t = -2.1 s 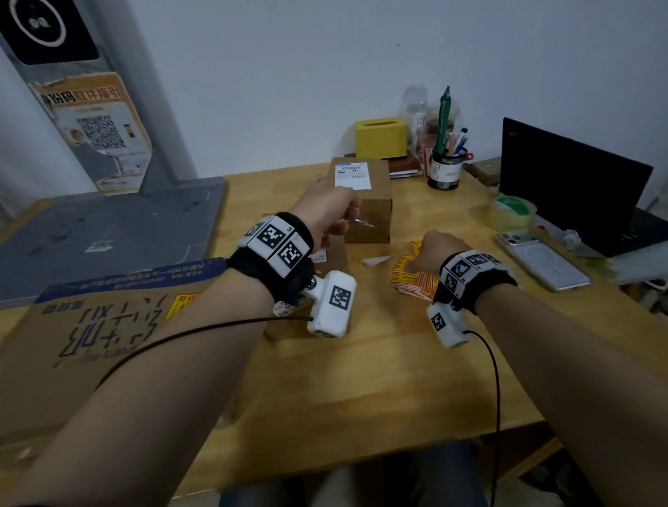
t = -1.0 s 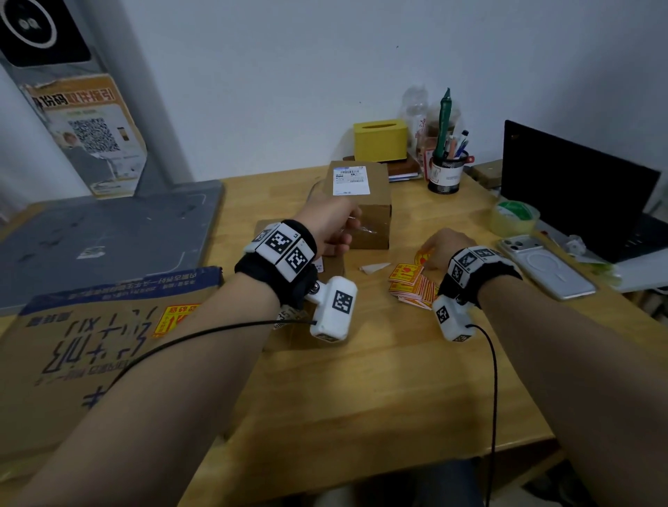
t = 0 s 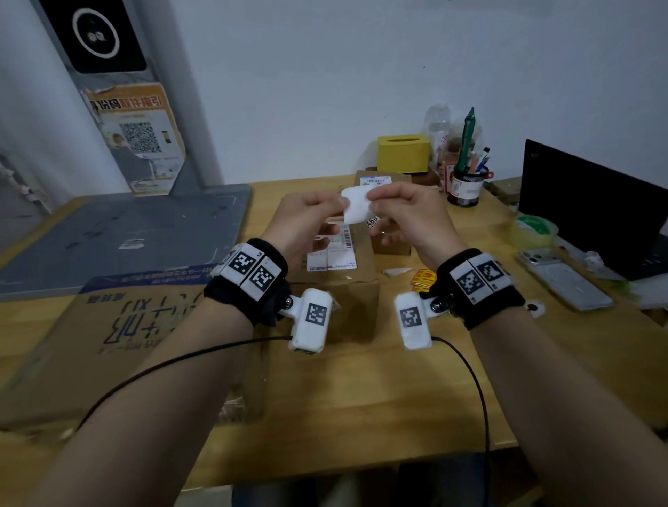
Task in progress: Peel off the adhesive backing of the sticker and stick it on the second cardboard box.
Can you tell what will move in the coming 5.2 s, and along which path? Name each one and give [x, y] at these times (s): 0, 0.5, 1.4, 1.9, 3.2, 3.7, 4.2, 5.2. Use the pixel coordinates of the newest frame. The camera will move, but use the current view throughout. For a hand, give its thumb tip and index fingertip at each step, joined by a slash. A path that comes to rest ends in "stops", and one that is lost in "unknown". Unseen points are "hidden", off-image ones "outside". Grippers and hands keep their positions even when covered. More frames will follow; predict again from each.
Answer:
yellow and red fragile sticker: [357, 205] [348, 198] [338, 195] [330, 197] [327, 222] [328, 228] [323, 227] [329, 226]
left hand: [347, 202]/[345, 201] [350, 211]/[349, 198] [339, 214]/[345, 205] [327, 209]/[337, 210] [323, 220]/[328, 228] [327, 226]/[329, 227] [322, 225]/[327, 237] [323, 219]/[329, 237]
right hand: [372, 207]/[368, 201] [347, 195]/[350, 201] [349, 207]/[346, 216] [337, 203]/[341, 207] [333, 226]/[331, 234] stops

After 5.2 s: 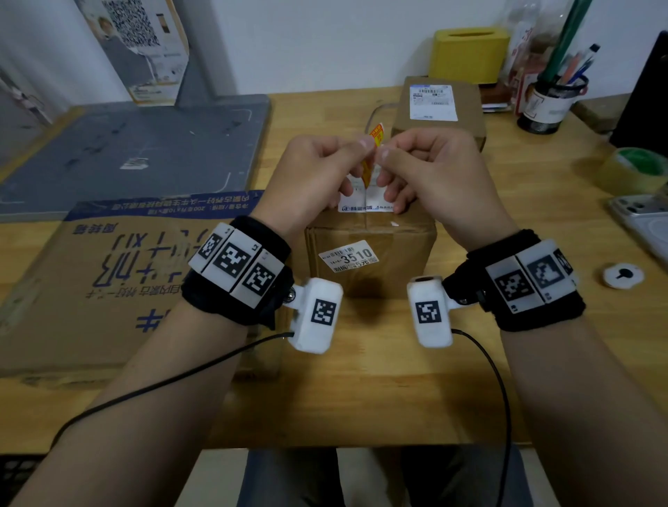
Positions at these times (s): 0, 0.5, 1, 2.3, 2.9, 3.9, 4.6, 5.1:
yellow and red fragile sticker: [373, 148] [379, 138] [377, 146] [386, 152] [372, 137] [371, 159] [395, 162] [397, 194]
white sticker backing paper: hidden hidden [386, 150] [393, 153] [414, 143] [460, 232] stops
left hand: [366, 137]/[373, 164] [375, 146]/[381, 156] [365, 144]/[371, 158] [374, 147]/[377, 157] [348, 128]/[352, 141] [356, 143]/[366, 134] [378, 160]/[381, 153] [364, 160]/[369, 160]
right hand: [379, 154]/[378, 165] [387, 151]/[384, 162] [405, 150]/[401, 163] [398, 152]/[402, 164] [429, 139]/[433, 154] [368, 188]/[377, 151] [411, 150]/[398, 133] [405, 172]/[419, 138]

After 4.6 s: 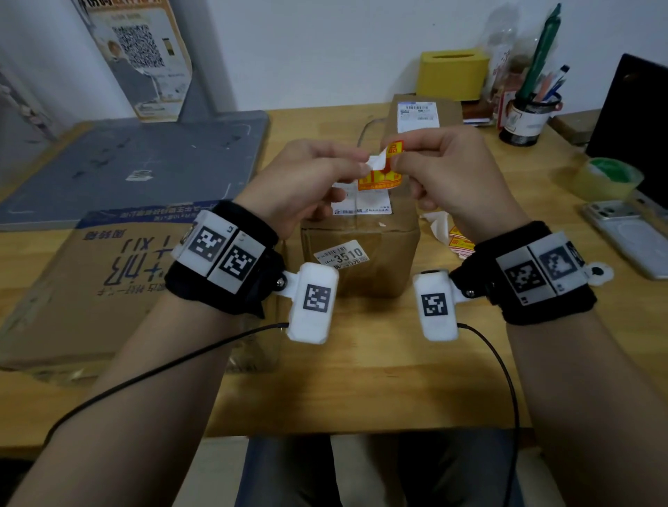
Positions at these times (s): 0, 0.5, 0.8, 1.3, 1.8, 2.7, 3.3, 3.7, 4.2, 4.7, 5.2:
yellow and red fragile sticker: [381, 170] [384, 199] [384, 203] [383, 203] [383, 203] [385, 202] [384, 203] [385, 207] stops
left hand: [366, 168]/[368, 162] [353, 169]/[358, 168] [357, 164]/[358, 178] [359, 165]/[359, 178] [357, 164]/[358, 172] [361, 170]/[361, 177] [360, 177]/[361, 182] [360, 178]/[359, 181] [367, 171]/[366, 173] [367, 176]/[367, 179] [367, 179]/[369, 187]
right hand: [395, 160]/[384, 144] [391, 180]/[403, 149] [383, 185]/[391, 154] [379, 191]/[386, 158] [377, 194]/[383, 163] [377, 193]/[382, 164] [380, 197]/[396, 162] [374, 192]/[399, 166] [370, 185]/[394, 162] [390, 192]/[397, 164] [391, 216]/[399, 160]

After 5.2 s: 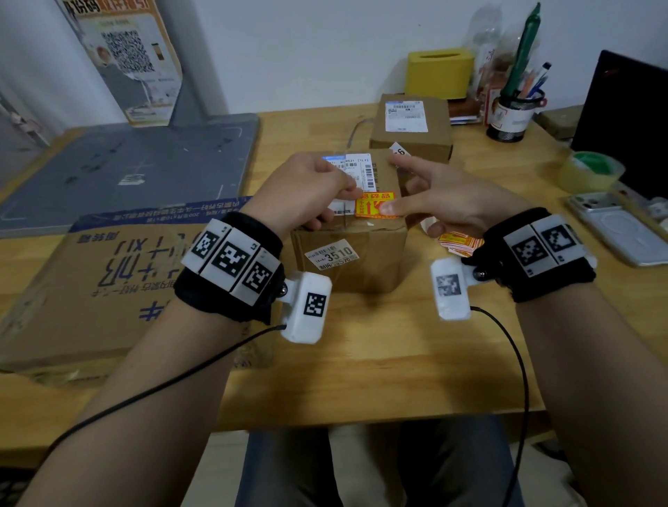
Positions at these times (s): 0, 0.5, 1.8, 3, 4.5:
small cardboard box labelled 3510: [351, 226] [351, 226] [351, 226] [351, 226] [306, 156]
yellow and red fragile sticker: [375, 205] [375, 203] [373, 201] [375, 204] [329, 125]
left hand: [354, 176]/[357, 184] [354, 179]/[357, 188] [346, 171]/[346, 178] [350, 170]/[346, 184] [318, 102]/[326, 109]
right hand: [379, 212]/[386, 158] [367, 208]/[373, 162] [345, 201]/[367, 161] [366, 175]/[371, 165] [324, 178]/[326, 175]

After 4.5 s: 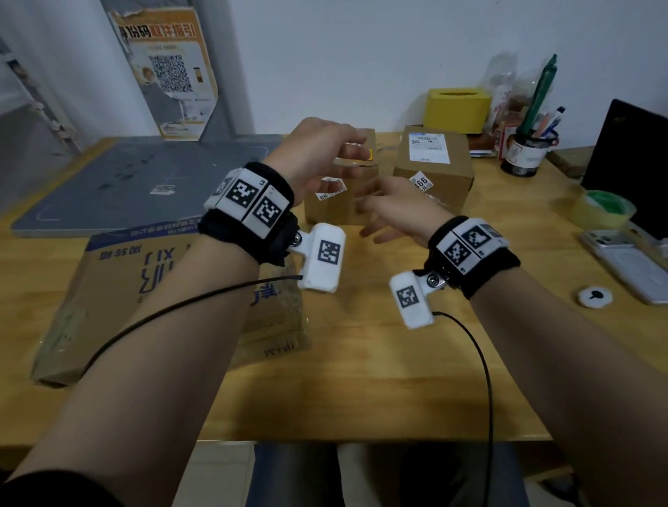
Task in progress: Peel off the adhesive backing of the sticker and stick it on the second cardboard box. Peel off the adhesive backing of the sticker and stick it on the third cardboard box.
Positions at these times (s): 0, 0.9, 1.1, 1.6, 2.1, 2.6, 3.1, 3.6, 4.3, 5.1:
small cardboard box labelled 3510: [344, 180] [337, 167] stops
small cardboard box labelled 9466: [434, 167] [434, 167] [434, 167] [433, 171] [440, 156] [402, 227] [375, 258] stops
yellow and red fragile sticker: [368, 154] [355, 153] stops
large printed milk carton box: [157, 293] [95, 301] [141, 286] stops
left hand: [361, 134]/[366, 139] [307, 152]/[317, 161] [303, 143]/[315, 149] [415, 149]/[400, 157] [419, 130]/[416, 138] [355, 193]/[355, 207] [367, 208]/[355, 203] [414, 217]/[433, 206] [410, 218]/[429, 211] [412, 219]/[431, 213]
right hand: [355, 201]/[356, 198] [286, 202]/[256, 248] [316, 189]/[290, 226] [460, 164]/[462, 156] [472, 150]/[462, 154] [442, 201]/[435, 215] [426, 236]/[424, 254] [469, 263]/[482, 239] [462, 277]/[477, 265] [468, 265]/[490, 262]

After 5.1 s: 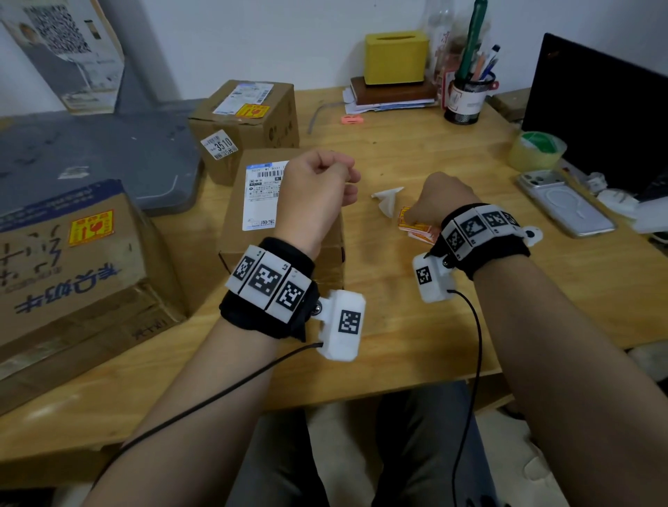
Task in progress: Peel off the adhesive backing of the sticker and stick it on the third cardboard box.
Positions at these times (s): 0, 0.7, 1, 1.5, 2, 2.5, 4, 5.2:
yellow and red fragile sticker: [411, 218] [387, 153] [352, 154] [355, 159] [356, 169] [359, 172] [351, 169] [346, 174]
yellow and red fragile sticker: hidden hidden hidden [353, 135] [404, 192] [392, 234] stops
left hand: [336, 175]/[353, 167] [347, 162]/[365, 157] [335, 154]/[349, 154] [342, 148]/[347, 152] [343, 157]/[346, 160] [328, 158]/[340, 164] [323, 157]/[334, 171] [321, 158]/[327, 169]
right hand: [409, 220]/[428, 214] [403, 149]/[404, 154] [356, 151]/[361, 157] [353, 153]/[368, 145] [410, 164]/[422, 169] [358, 154]/[351, 142] [347, 150]/[338, 125] [342, 156]/[345, 130]

